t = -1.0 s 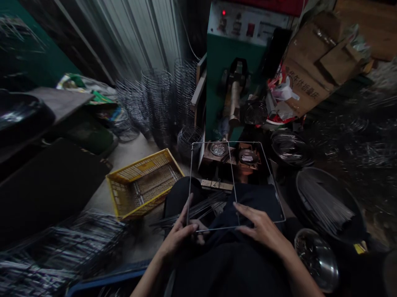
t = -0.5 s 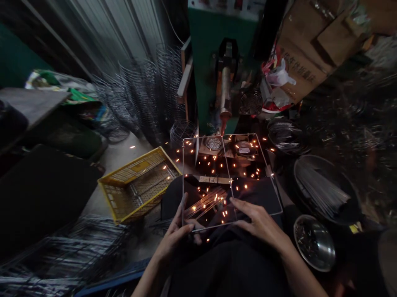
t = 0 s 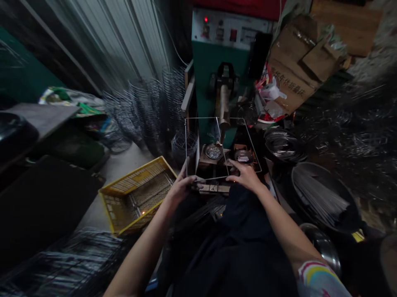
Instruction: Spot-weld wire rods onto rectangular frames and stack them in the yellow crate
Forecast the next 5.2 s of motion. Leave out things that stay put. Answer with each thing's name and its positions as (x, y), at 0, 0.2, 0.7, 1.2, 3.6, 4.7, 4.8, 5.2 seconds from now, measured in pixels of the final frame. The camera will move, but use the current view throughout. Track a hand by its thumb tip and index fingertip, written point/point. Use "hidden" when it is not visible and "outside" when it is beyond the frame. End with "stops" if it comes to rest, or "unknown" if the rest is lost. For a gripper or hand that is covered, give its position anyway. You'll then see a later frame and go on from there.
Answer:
rectangular wire frame with crossbar: (221, 147) (217, 132) (215, 125) (216, 124) (229, 166) (227, 170) (229, 167) (228, 157)
left hand: (196, 178)/(191, 161) (194, 159)/(189, 145) (192, 148)/(184, 137) (192, 144)/(186, 134) (215, 175)/(211, 180) (214, 176)/(212, 180) (212, 174)/(211, 177) (212, 169)/(212, 172)
right hand: (228, 177)/(228, 159) (228, 159)/(228, 146) (226, 145)/(227, 135) (224, 142)/(226, 134) (320, 245)/(319, 249) (324, 248)/(321, 240) unknown

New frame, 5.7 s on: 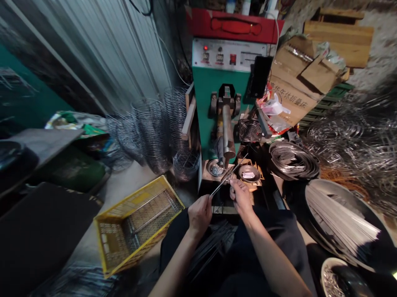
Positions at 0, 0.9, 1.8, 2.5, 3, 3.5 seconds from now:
rectangular wire frame with crossbar: (225, 179) (217, 176) (225, 170) (224, 177) (131, 223) (135, 287)
small metal pin: (230, 181) (224, 174) (230, 170) (233, 179) hidden hidden
left hand: (210, 199)/(213, 201) (205, 192)/(207, 196) (210, 183)/(209, 191) (210, 181)/(210, 187) (103, 225)/(110, 227) (128, 233)/(125, 237)
right hand: (230, 180)/(231, 184) (224, 174)/(226, 178) (230, 169)/(231, 174) (233, 181)/(232, 190) (222, 252)/(225, 257) (228, 251)/(228, 254)

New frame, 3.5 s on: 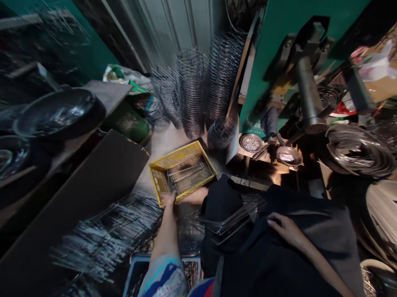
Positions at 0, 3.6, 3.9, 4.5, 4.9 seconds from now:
rectangular wire frame: hidden (269, 199) (273, 196) (266, 201) (289, 205)
left hand: (178, 182)/(175, 184) (238, 236)/(220, 208) (246, 229)/(226, 201) (237, 237)/(221, 208) (255, 234)/(237, 206)

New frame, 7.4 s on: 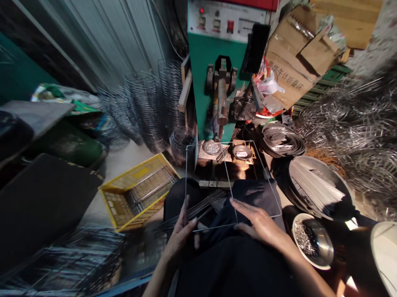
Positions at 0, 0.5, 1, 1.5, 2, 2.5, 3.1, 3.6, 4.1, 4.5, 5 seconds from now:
rectangular wire frame: (230, 184) (228, 184) (228, 181) (227, 180) (227, 179) (225, 178) (225, 163) (218, 132) (216, 121) stops
straight wire rod: (230, 184) (228, 184) (227, 181) (226, 181) (227, 180) (226, 179) (226, 165) (217, 133) (215, 117) stops
left hand: (198, 217)/(186, 199) (198, 220)/(187, 200) (196, 217)/(185, 199) (194, 217)/(183, 200) (194, 217)/(183, 199) (194, 214)/(184, 197) (196, 196)/(188, 180) (200, 156)/(194, 146) (198, 143)/(193, 135) stops
right hand: (240, 225)/(231, 201) (238, 226)/(229, 202) (237, 224)/(227, 200) (236, 224)/(227, 200) (236, 223)/(227, 198) (236, 220)/(226, 197) (230, 201)/(227, 178) (223, 140)/(226, 145) (217, 132)/(221, 137) (216, 131)/(221, 134) (213, 130)/(216, 134)

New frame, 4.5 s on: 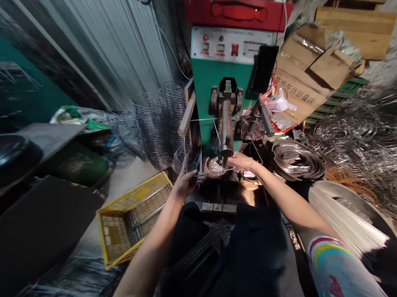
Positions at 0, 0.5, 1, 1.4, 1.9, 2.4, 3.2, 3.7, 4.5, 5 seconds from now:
rectangular wire frame: (220, 146) (219, 147) (221, 148) (219, 147) (218, 145) (218, 147) (234, 194) (247, 193) (238, 187) (222, 182)
straight wire rod: (220, 142) (219, 145) (219, 146) (218, 145) (217, 144) (218, 147) (236, 203) hidden hidden hidden
small metal pin: hidden hidden hidden hidden hidden hidden hidden hidden (281, 197) (229, 188)
right hand: (222, 160)/(227, 163) (218, 158)/(222, 162) (220, 160)/(224, 164) (220, 161)/(225, 165) (219, 159)/(223, 163) (233, 151)/(236, 151) (326, 241)/(312, 234) (344, 284)/(343, 283) (285, 202)/(282, 203) (231, 188)/(230, 189)

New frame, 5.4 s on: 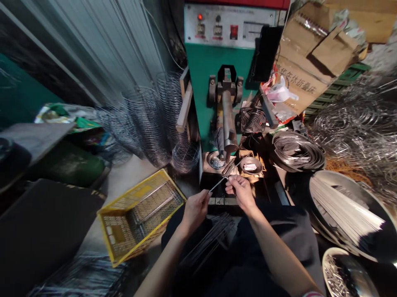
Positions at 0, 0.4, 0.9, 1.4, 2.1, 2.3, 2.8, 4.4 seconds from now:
rectangular wire frame: (225, 177) (224, 174) (224, 171) (222, 170) (220, 169) (225, 165) (226, 162) hidden
small metal pin: (228, 178) (228, 176) (228, 173) (227, 171) (225, 169) (230, 169) (231, 164) hidden
left hand: (210, 194)/(207, 203) (210, 192)/(208, 201) (209, 190)/(208, 199) (208, 189)/(207, 198) (208, 187)/(207, 196) (211, 185)/(211, 193) (213, 176)/(216, 181) unknown
right hand: (229, 177)/(229, 182) (229, 174)/(229, 179) (228, 172)/(229, 177) (226, 170)/(228, 175) (226, 168)/(227, 173) (229, 168)/(230, 173) (231, 162)/(233, 170) (230, 242)/(231, 241)

